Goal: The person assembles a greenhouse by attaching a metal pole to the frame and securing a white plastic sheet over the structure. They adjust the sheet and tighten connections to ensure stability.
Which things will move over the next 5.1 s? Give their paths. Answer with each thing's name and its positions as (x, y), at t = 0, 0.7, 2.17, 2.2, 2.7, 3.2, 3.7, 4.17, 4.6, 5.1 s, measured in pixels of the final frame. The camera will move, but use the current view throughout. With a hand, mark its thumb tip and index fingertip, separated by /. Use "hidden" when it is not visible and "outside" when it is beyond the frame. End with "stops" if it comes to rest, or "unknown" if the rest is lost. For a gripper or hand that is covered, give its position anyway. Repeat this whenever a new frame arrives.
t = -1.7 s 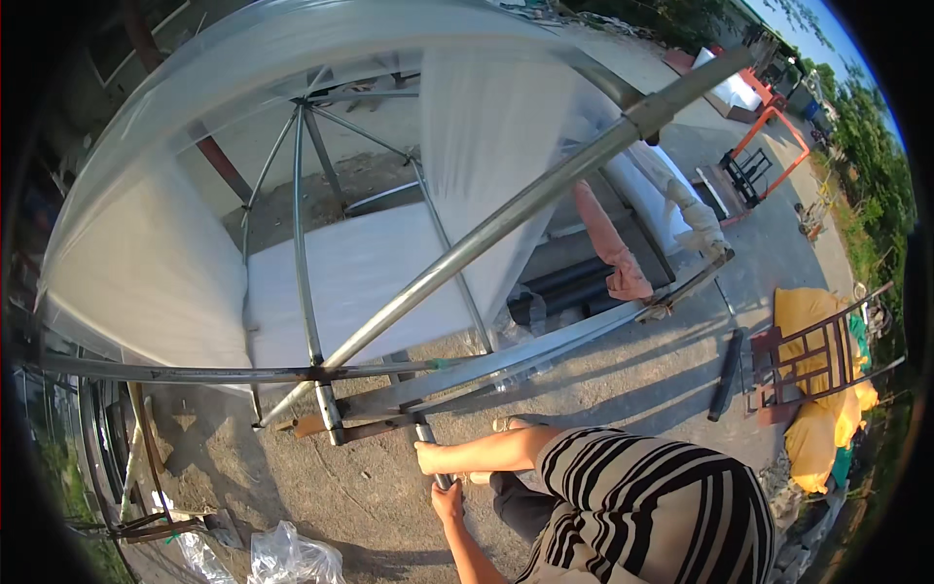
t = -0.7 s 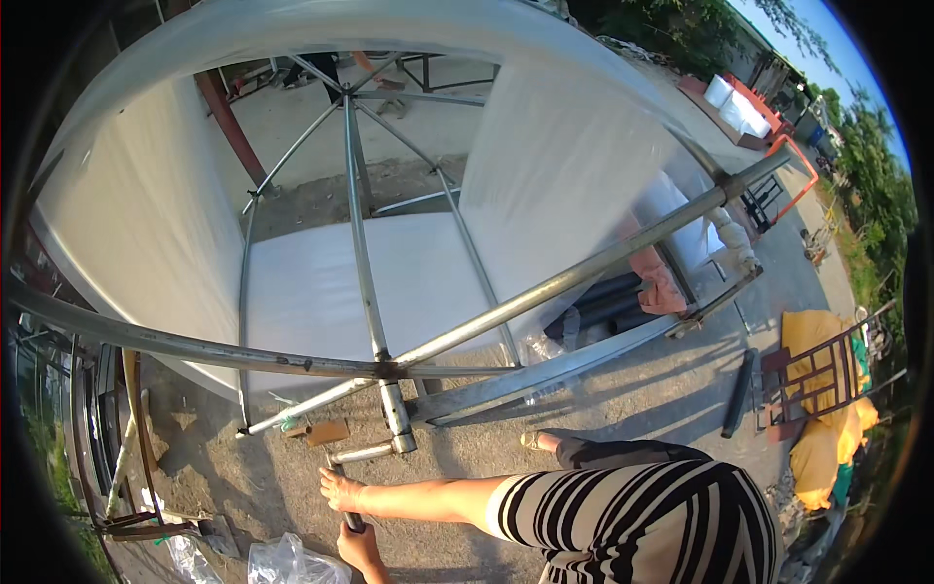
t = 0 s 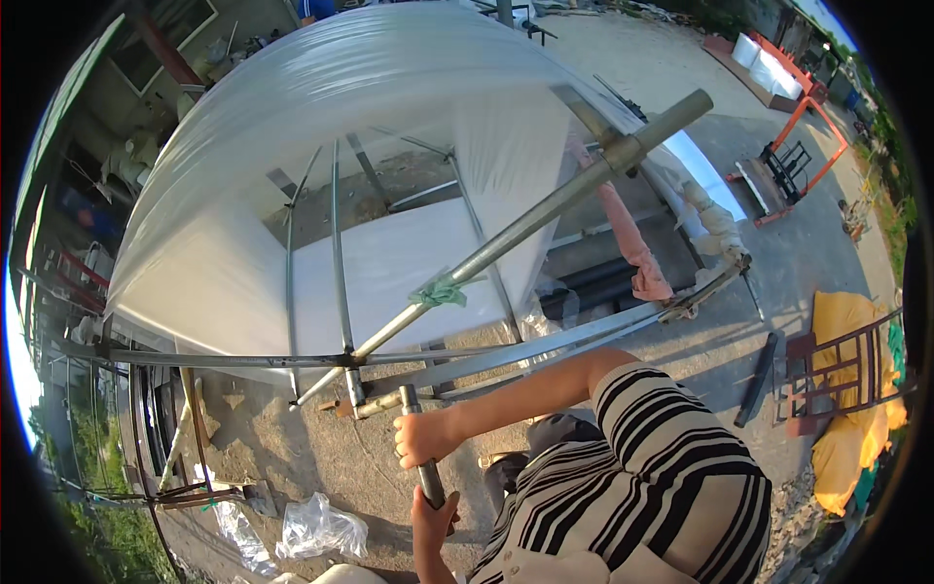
metal reel frame with hand crank: (341, 292) (372, 295) (366, 294) (363, 288) (330, 319) (329, 311) (352, 286) (320, 312) (364, 299) (352, 299)
white translucent plastic sheet: (350, 190) (375, 284) (383, 279) (385, 274) (347, 275) (312, 298) (352, 257) (334, 288) (360, 287) (349, 280)
left hand: (457, 496)/(439, 498) (370, 485)/(362, 482) (410, 473)/(403, 475) (426, 471)/(418, 474) (475, 484)/(456, 487) (328, 490)/(322, 490) (481, 462)/(470, 465) (382, 510)/(364, 512) (351, 485)/(345, 487) (498, 460)/(487, 463)
right hand: (424, 461)/(421, 457) (363, 463)/(360, 461) (402, 452)/(401, 451) (416, 450)/(415, 449) (443, 456)/(438, 451) (317, 468)/(314, 464) (466, 441)/(463, 440) (358, 483)/(352, 476) (346, 466)/(344, 465) (481, 442)/(479, 440)

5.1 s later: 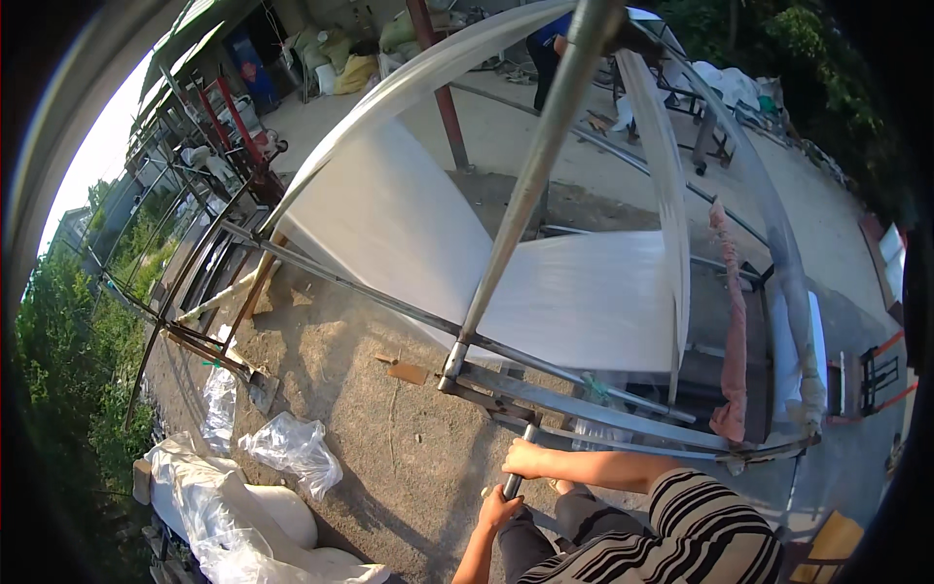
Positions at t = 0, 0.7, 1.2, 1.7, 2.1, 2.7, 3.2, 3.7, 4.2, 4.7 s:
metal reel frame with hand crank: (489, 280) (442, 273) (491, 268) (465, 239) (457, 279) (480, 280) (396, 276) (480, 280) (487, 275) (440, 317)
white translucent plastic sheet: (496, 263) (487, 256) (509, 211) (503, 233) (495, 262) (530, 261) (462, 238) (509, 278) (510, 213) (498, 283)
left hand: (523, 497)/(508, 493) (345, 431)/(336, 426) (497, 487)/(484, 485) (407, 480)/(390, 470) (367, 437)/(360, 433) (527, 506)/(508, 501) (346, 438)/(335, 431) (460, 473)/(450, 467) (520, 500)/(508, 495) (383, 436)/(371, 442)
right hand: (518, 472)/(517, 470) (350, 411)/(348, 407) (492, 466)/(493, 464) (397, 442)/(398, 437) (369, 419)/(367, 415) (522, 477)/(515, 477) (337, 401)/(337, 401) (454, 446)/(454, 446) (513, 478)/(513, 469) (377, 410)/(381, 406)

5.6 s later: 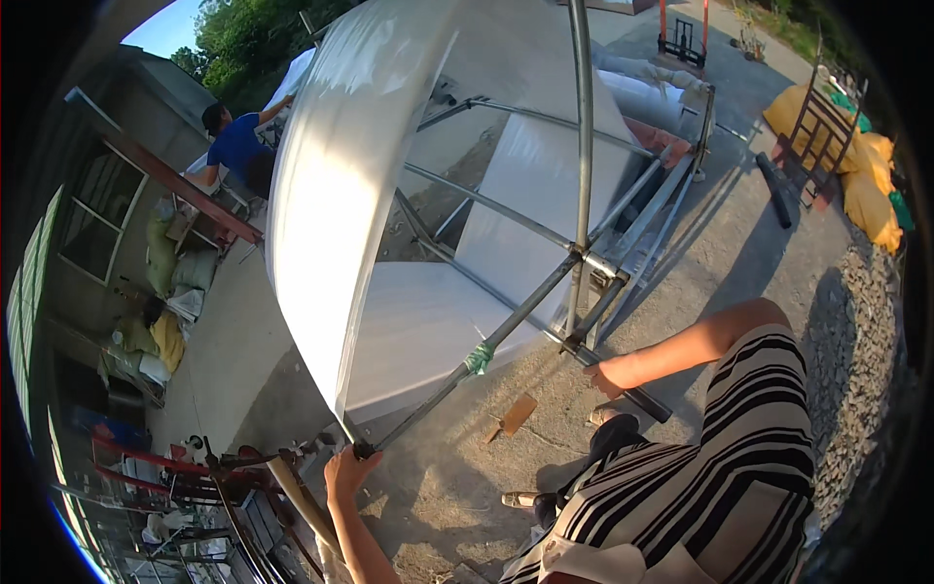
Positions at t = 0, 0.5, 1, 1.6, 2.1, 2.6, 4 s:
metal reel frame with hand crank: (525, 222) (387, 290) (345, 340) (219, 274) (219, 274) (219, 274) (459, 240)
white translucent plastic sheet: (409, 219) (353, 257) (352, 263) (336, 239) (316, 240) (297, 253) (316, 226)
left hand: (381, 456)/(361, 458) (401, 469)/(396, 459) (303, 309)/(282, 299) (309, 291)/(289, 269) (295, 336)/(298, 332) (299, 353)/(324, 331) (272, 162)/(285, 150)
right hand: (618, 384)/(618, 383) (460, 443)/(463, 439) (426, 443)/(442, 433) (326, 373)/(335, 360) (297, 324)/(313, 314) (257, 315)/(262, 308) (457, 456)/(463, 464)

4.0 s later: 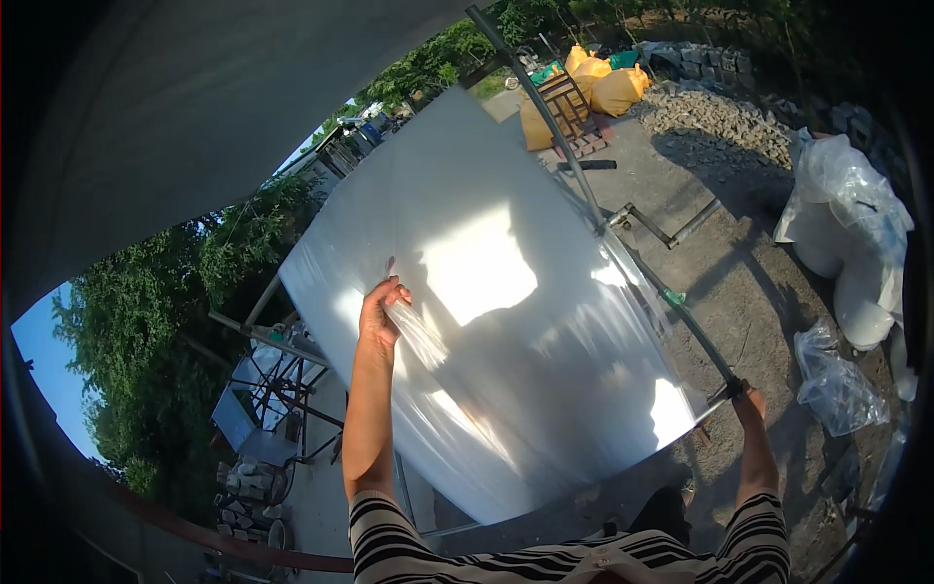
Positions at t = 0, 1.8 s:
metal reel frame with hand crank: (562, 270) (497, 256)
white translucent plastic sheet: (482, 314) (538, 374)
left hand: (390, 284)/(391, 274) (367, 299)/(327, 293)
right hand: (732, 392)/(740, 390) (699, 460)/(706, 458)

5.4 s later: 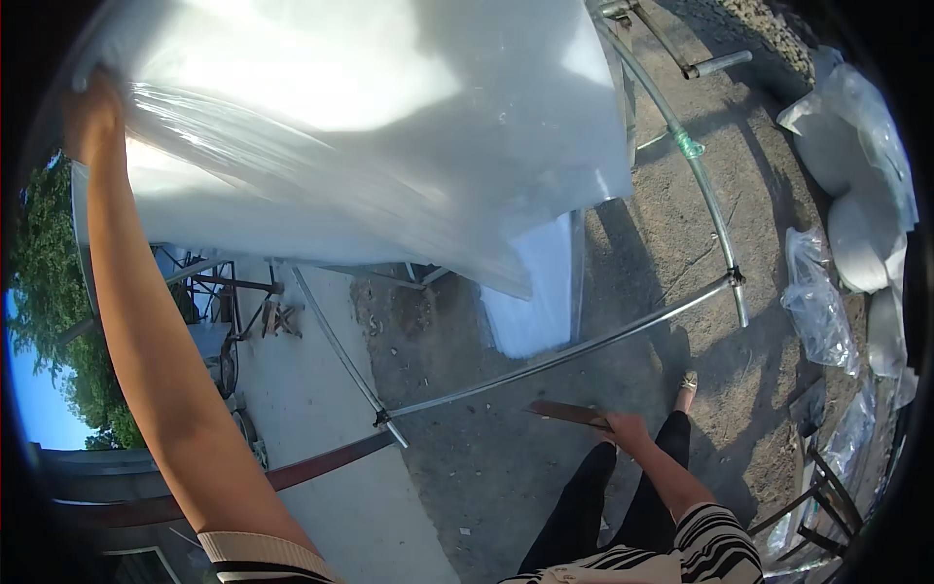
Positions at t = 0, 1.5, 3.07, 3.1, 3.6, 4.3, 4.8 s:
metal reel frame with hand crank: (496, 190) (405, 74) (257, 316) (257, 316) (237, 347) (272, 367) (272, 367)
white translucent plastic sheet: (379, 131) (348, 37) (315, 176) (301, 182) (292, 262) hidden hidden
rusty cleaver: (569, 413) (651, 322) (651, 322) (651, 322) (651, 322) (651, 322) hidden
right hand: (601, 434)/(607, 420) (696, 243)/(681, 196) (427, 446)/(393, 428) (394, 439)/(353, 428) outside/(625, 470) unknown

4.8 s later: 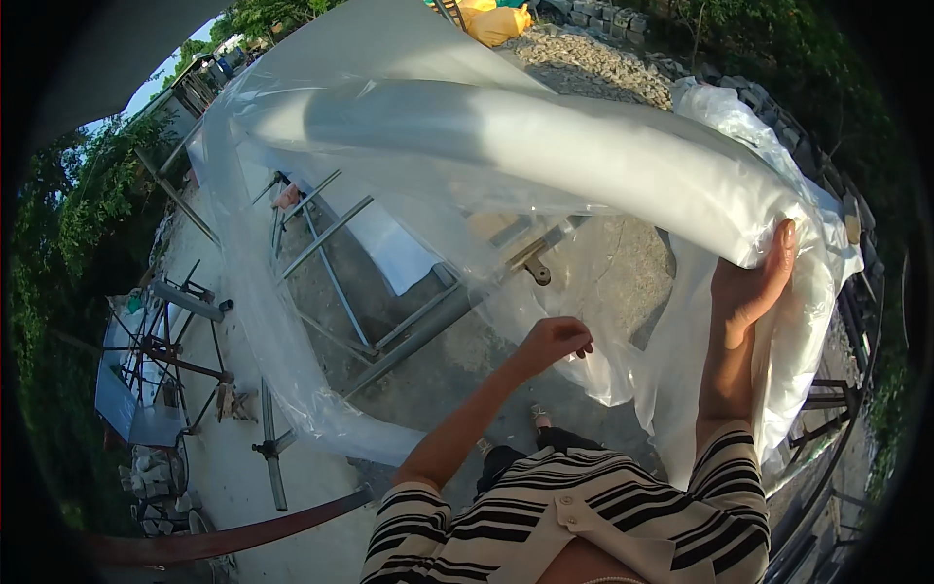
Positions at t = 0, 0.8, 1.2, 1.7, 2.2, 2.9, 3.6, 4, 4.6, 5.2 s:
metal reel frame with hand crank: (379, 277) (379, 277) (379, 277) (379, 277) (332, 294) (359, 273) (358, 299) (368, 252) (379, 225) (383, 195)
white translucent plastic sheet: (613, 168) (497, 198) (470, 211) (480, 197) (459, 187) (484, 166) (493, 157) (505, 170) (469, 196) (433, 203)
brass spring clip: (531, 258) (517, 362) (322, 421) (318, 408) (318, 408) (318, 408) (318, 408) hidden hidden hidden
left hand: (584, 332)/(590, 342) (524, 380)/(529, 375) (341, 426)/(354, 425) (429, 402)/(409, 378) (532, 350)/(532, 338) (509, 369)/(511, 352) (365, 184)/(347, 152) (354, 59)/(330, 49) (476, 261)/(448, 234) (449, 235)/(424, 214)
right hand: (785, 235)/(764, 193) (620, 339)/(604, 323) (592, 350)/(569, 340) (524, 347)/(502, 349) (478, 312)/(422, 336) (577, 286)/(575, 254) (665, 323)/(653, 304) (724, 385)/(719, 373) (790, 367)/(810, 373) (782, 286)/(819, 308)

